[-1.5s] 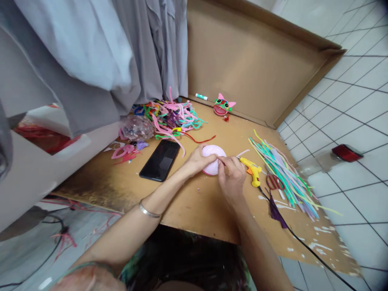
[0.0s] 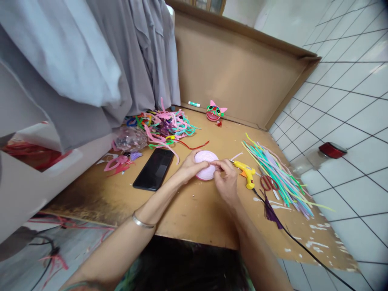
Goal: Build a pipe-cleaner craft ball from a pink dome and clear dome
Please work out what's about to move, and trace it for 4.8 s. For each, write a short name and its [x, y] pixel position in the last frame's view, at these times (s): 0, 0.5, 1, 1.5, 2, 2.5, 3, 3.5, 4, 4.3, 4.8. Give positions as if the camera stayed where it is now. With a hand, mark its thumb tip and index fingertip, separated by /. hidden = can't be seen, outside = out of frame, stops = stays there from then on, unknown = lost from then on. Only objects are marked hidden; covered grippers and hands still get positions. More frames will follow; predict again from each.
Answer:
yellow hot glue gun: [247, 171] [247, 171] [247, 171] [247, 171] [247, 171] [244, 169] [247, 163] [243, 157] [239, 157] stops
right hand: [218, 172]/[210, 165] [216, 167]/[207, 163] [214, 167]/[210, 165] [216, 167]/[212, 164] [215, 167]/[210, 165] [240, 168]/[250, 175] [246, 168]/[254, 168] [241, 163]/[248, 161] [238, 164]/[245, 161] stops

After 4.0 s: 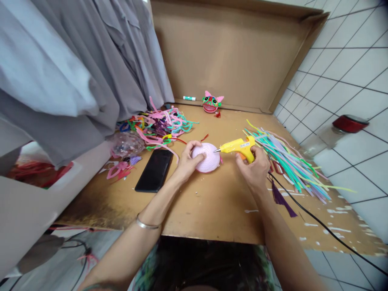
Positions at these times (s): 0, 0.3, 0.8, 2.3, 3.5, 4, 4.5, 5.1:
left hand: [204, 156]/[200, 148] [205, 156]/[203, 151] [207, 156]/[202, 150] [207, 157]/[205, 150] stops

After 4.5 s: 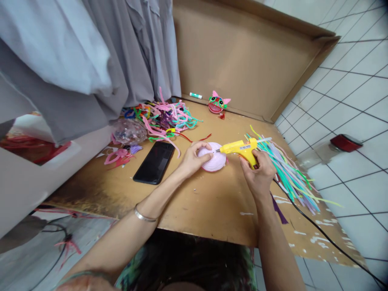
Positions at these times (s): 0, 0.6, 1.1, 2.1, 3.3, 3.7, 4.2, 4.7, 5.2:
yellow hot glue gun: [241, 149] [240, 149] [241, 149] [253, 162] [255, 166] stops
right hand: [242, 159]/[247, 154] [240, 158]/[245, 154] [244, 158]/[248, 153] [250, 164]/[261, 164] [218, 156]/[213, 153] [215, 154]/[214, 153] [216, 150]/[214, 149] [216, 152]/[215, 151] [216, 153]/[217, 148]

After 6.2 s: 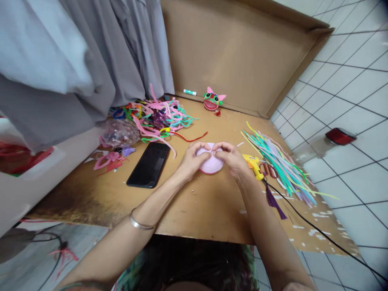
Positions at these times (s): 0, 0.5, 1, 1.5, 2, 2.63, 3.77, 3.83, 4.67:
right hand: [215, 154]/[213, 151] [213, 154]/[213, 150] [214, 154]/[213, 151] [215, 154]/[214, 151] [214, 154]/[215, 149] [215, 154]/[219, 148] stops

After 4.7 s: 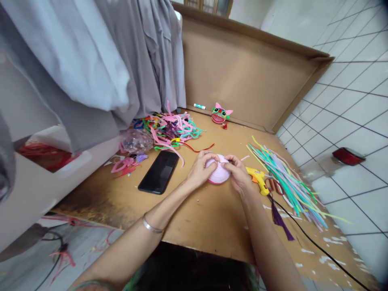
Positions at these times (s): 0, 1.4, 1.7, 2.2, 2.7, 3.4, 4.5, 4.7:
left hand: [214, 164]/[219, 162] [214, 164]/[214, 158] [214, 163]/[212, 156] [216, 164]/[212, 158] [215, 165]/[211, 159] stops

